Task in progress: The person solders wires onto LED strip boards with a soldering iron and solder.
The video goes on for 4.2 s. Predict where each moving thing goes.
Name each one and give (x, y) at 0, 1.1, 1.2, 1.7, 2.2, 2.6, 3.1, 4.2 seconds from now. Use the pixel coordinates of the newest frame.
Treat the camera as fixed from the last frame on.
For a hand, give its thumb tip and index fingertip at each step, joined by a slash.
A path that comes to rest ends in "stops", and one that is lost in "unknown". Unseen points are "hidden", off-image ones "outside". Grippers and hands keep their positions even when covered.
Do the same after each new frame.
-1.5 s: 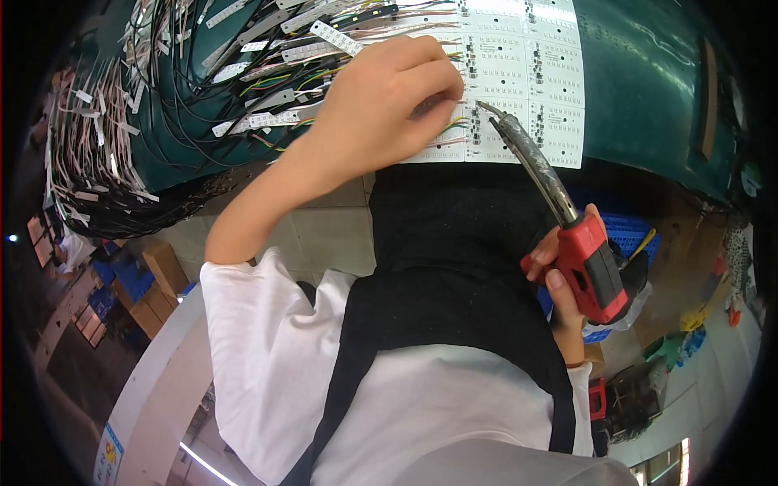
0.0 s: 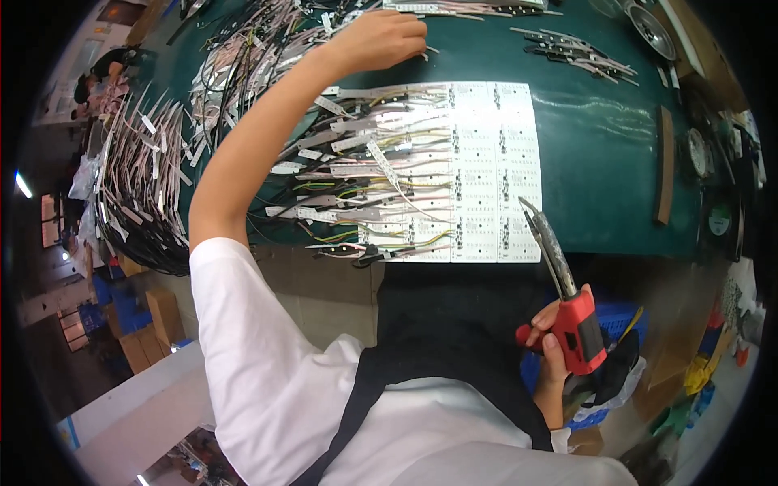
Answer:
red soldering gun: (571, 301) (534, 328) (534, 329) (526, 331) (532, 333) (527, 332) (589, 314) (601, 192)
white LED circuit board panel: (447, 170) (447, 170) (447, 170) (447, 170) (447, 170) (447, 170) (447, 170) (440, 189)
small LED strip with thin pale wires: (416, 49) (369, 221) (369, 221) (368, 221) (368, 219) (367, 221) (364, 220) (352, 260)
left hand: (415, 48)/(416, 45) (436, 246)/(435, 242) (441, 250)/(434, 248) (439, 248)/(432, 245) (441, 250)/(432, 246) (440, 253)/(431, 247) (439, 250)/(430, 247) (391, 148)/(415, 114)
right hand: (547, 336)/(585, 281) (519, 358)/(537, 307) (517, 357)/(536, 308) (514, 357)/(530, 312) (516, 361)/(536, 313) (512, 360)/(528, 313) (567, 350)/(603, 280) (599, 247)/(587, 179)

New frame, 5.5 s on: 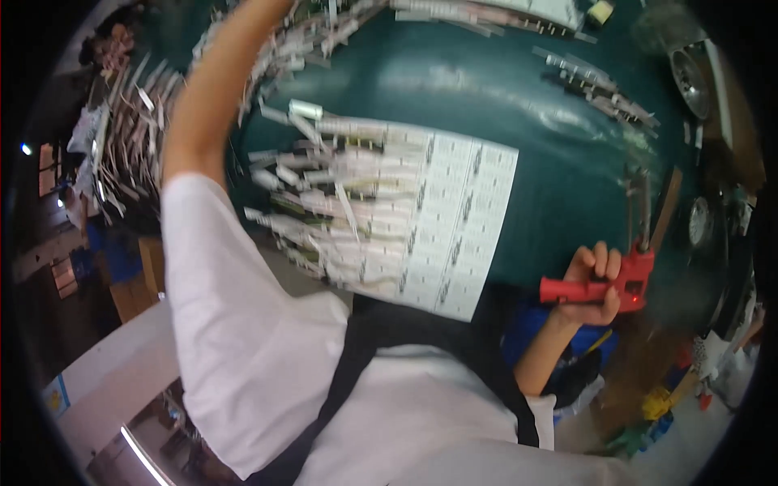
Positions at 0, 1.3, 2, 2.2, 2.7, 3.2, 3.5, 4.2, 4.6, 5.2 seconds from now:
black cable with colored leads: hidden hidden (372, 173) (377, 168) (246, 142) (288, 177) (251, 181) (238, 214) (243, 217) (243, 227)
left hand: outside (209, 68)/(216, 56) (377, 109)/(368, 103) (443, 67)/(425, 60) outside (303, 82)/(312, 83) (362, 200)/(371, 185) (347, 229)/(352, 223) (350, 238)/(347, 229) (355, 233)/(358, 227)
right hand: (613, 292)/(623, 262) (617, 290)/(625, 266) (616, 296)/(633, 252) (614, 295)/(632, 250) (613, 296)/(638, 244) (616, 293)/(628, 258) (619, 295)/(629, 260) (622, 290)/(634, 246) (623, 289)/(631, 254) (625, 288)/(633, 247)

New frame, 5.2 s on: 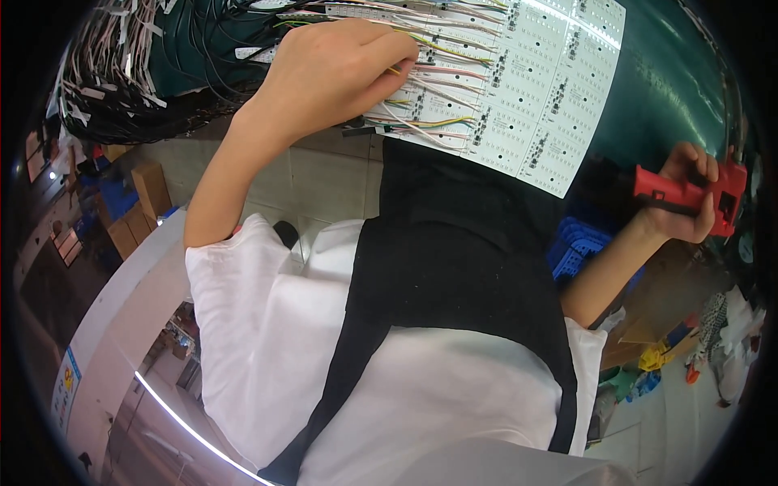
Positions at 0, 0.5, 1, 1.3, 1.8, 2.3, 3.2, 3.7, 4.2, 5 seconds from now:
red soldering gun: (729, 173) (731, 169) (731, 169) (731, 167) (729, 170) (647, 149) (625, 143) (625, 145) (643, 161) (630, 138)
white LED circuit board panel: (492, 75) (492, 75) (492, 75) (492, 75) (492, 75) (482, 66) (492, 48) stops
black cable with colored leads: (225, 63) (238, 87) (241, 85) (240, 82) outside outside outside stops
left hand: (400, 64)/(408, 52) (405, 128)/(409, 123) (397, 135)/(386, 135) (393, 133)/(394, 129) outside outside outside outside outside outside
right hand: (710, 208)/(718, 166) (712, 206)/(719, 167) (712, 207)/(717, 166) (710, 207)/(716, 163) (700, 213)/(715, 156) (623, 181)/(643, 131) (602, 173)/(625, 134) (599, 171)/(625, 136) (611, 185)/(638, 144) (606, 164)/(628, 126)

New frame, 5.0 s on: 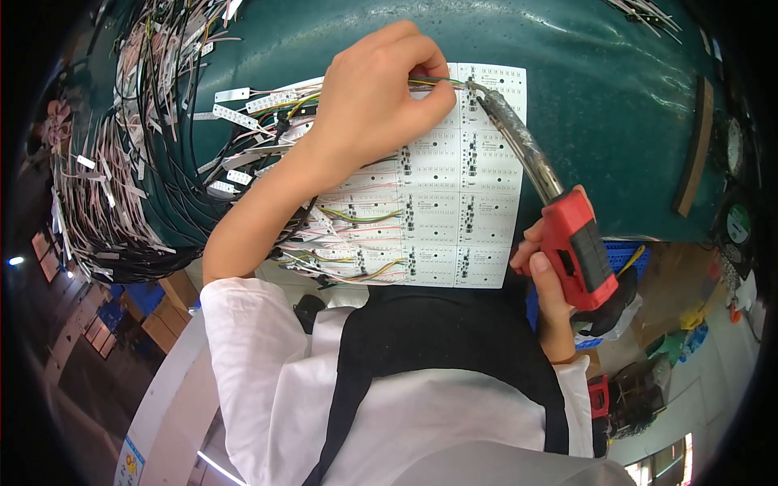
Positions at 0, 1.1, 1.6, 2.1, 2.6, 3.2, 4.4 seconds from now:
red soldering gun: (562, 207) (569, 219) (551, 212) (622, 211) (637, 199) (635, 201) (646, 206)
black cable with colored leads: (272, 146) (274, 147) (273, 152) (289, 181) (304, 209) stops
left hand: (441, 85)/(432, 76) (447, 88)/(442, 73) (446, 92)/(440, 91) (441, 83)/(432, 80) outside outside unknown
right hand: (534, 250)/(562, 188) (541, 264)/(558, 202) (523, 258)/(551, 201) (590, 260)/(613, 194) (609, 240)/(626, 185) (605, 238)/(614, 197) (613, 243)/(620, 198)

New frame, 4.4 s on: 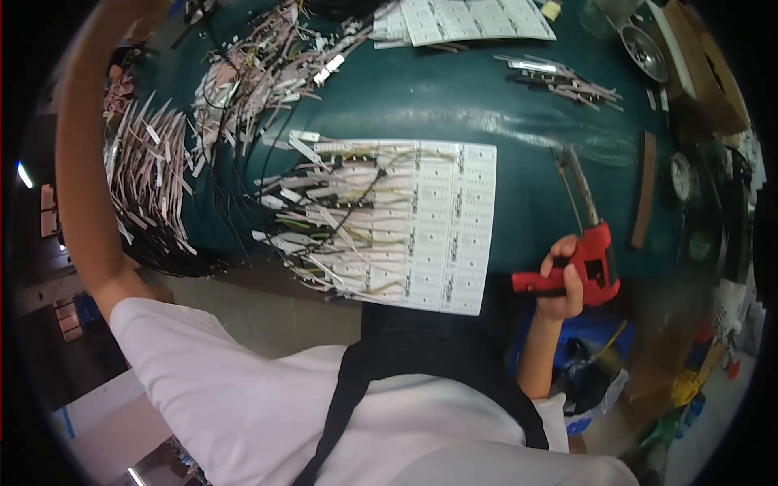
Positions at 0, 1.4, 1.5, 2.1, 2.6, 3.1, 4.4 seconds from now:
red soldering gun: (594, 234) (530, 286) (526, 287) (519, 294) (514, 296) (516, 292) (522, 297)
black cable with colored leads: (204, 30) (361, 192) (362, 192) (362, 194) (361, 193) (362, 193) (361, 185)
left hand: outside (445, 194)/(440, 181) (444, 197)/(439, 187) (444, 202)/(438, 196) (444, 200)/(440, 192) (445, 200)/(440, 192) (449, 202)/(448, 192)
right hand: (571, 268)/(573, 235) (505, 319)/(528, 274) (497, 319)/(506, 290) (493, 324)/(515, 281) (491, 324)/(516, 284) (491, 321)/(515, 279) (493, 329)/(519, 282)

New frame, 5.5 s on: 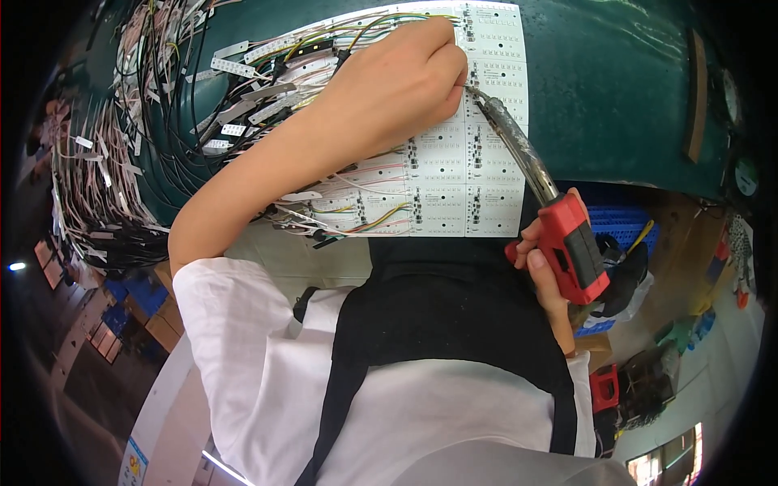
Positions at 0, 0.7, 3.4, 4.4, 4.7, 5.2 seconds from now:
red soldering gun: (559, 209) (608, 199) (661, 228) (649, 248) (622, 262) (575, 256)
black cable with colored leads: (328, 80) (302, 84) (320, 139) stops
right hand: (531, 249)/(554, 190) (578, 244)/(582, 196) (622, 252)/(645, 212) (613, 279)/(654, 222) (590, 300)/(632, 234) (544, 294)/(579, 227)

